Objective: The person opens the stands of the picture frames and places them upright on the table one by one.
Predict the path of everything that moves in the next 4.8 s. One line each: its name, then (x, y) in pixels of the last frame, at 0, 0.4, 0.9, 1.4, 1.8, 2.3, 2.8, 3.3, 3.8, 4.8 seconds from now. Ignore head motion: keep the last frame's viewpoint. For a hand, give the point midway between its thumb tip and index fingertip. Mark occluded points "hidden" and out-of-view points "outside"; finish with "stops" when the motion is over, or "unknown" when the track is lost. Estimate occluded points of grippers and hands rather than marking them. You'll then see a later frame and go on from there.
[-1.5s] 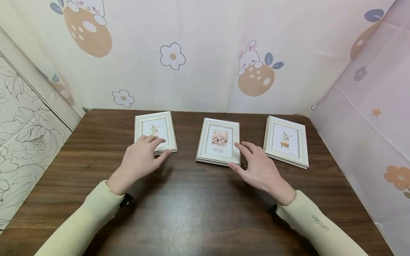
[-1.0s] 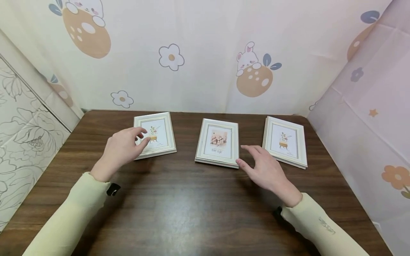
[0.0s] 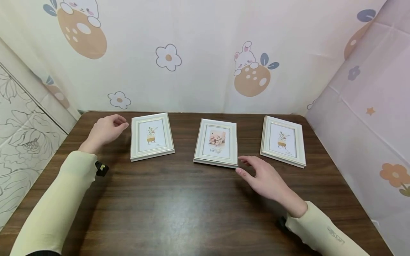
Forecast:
left hand: (132, 122) (132, 119) (135, 119) (138, 119) (140, 122) (140, 122) (139, 120) (137, 114) (132, 110) (127, 109)
right hand: (244, 164) (240, 170) (236, 175) (232, 180) (232, 179) (235, 177) (246, 164) (253, 159) (256, 155) (246, 167)

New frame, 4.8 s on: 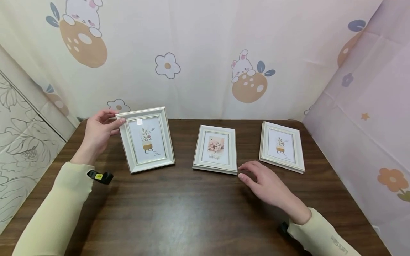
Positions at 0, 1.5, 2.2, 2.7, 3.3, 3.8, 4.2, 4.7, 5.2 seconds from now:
white picture frame with potted plant print: (147, 140) (157, 147) (164, 153) (162, 159) (163, 165) stops
left hand: (127, 116) (135, 119) (144, 118) (147, 122) (150, 125) stops
right hand: (245, 173) (230, 186) (217, 174) (203, 172) (190, 170) (178, 167) (177, 167) (182, 165) (185, 165)

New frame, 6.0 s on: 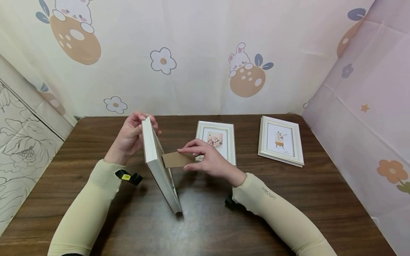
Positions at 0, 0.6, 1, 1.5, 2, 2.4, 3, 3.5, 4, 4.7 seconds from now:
white picture frame with potted plant print: (161, 165) (162, 164) (160, 163) (163, 160) (163, 155) (160, 149) (152, 139) (151, 133) (149, 130) (148, 131)
left hand: (149, 124) (151, 122) (147, 123) (145, 124) (141, 124) (137, 122) (128, 115) (129, 110) stops
right hand: (187, 161) (189, 160) (199, 158) (221, 154) (236, 156) (241, 158) (241, 165) (239, 170) stops

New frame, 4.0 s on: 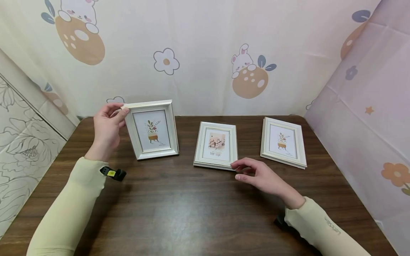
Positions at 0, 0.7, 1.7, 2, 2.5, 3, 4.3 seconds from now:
left hand: (131, 105) (130, 107) (139, 132) (160, 141) (189, 146) (204, 143) (213, 125)
right hand: (241, 172) (241, 174) (258, 164) (266, 162) (271, 163) (265, 173) (254, 178)

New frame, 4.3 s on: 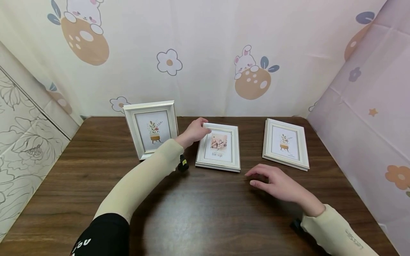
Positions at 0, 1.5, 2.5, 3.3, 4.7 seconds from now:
white picture frame with pink flower print: (218, 146) (221, 149) (222, 150) (222, 153) (213, 154)
left hand: (215, 126) (213, 128) (214, 125) (213, 126) (200, 117)
right hand: (255, 180) (260, 175) (271, 164) (273, 163) (260, 174)

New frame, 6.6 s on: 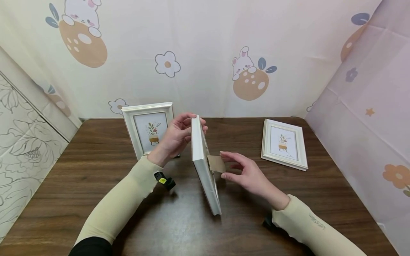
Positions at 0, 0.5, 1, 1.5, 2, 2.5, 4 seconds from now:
white picture frame with pink flower print: (206, 164) (206, 164) (204, 164) (203, 166) (204, 166) (205, 167) (210, 152)
right hand: (227, 165) (227, 165) (233, 164) (240, 163) (242, 163) (240, 165) (255, 167)

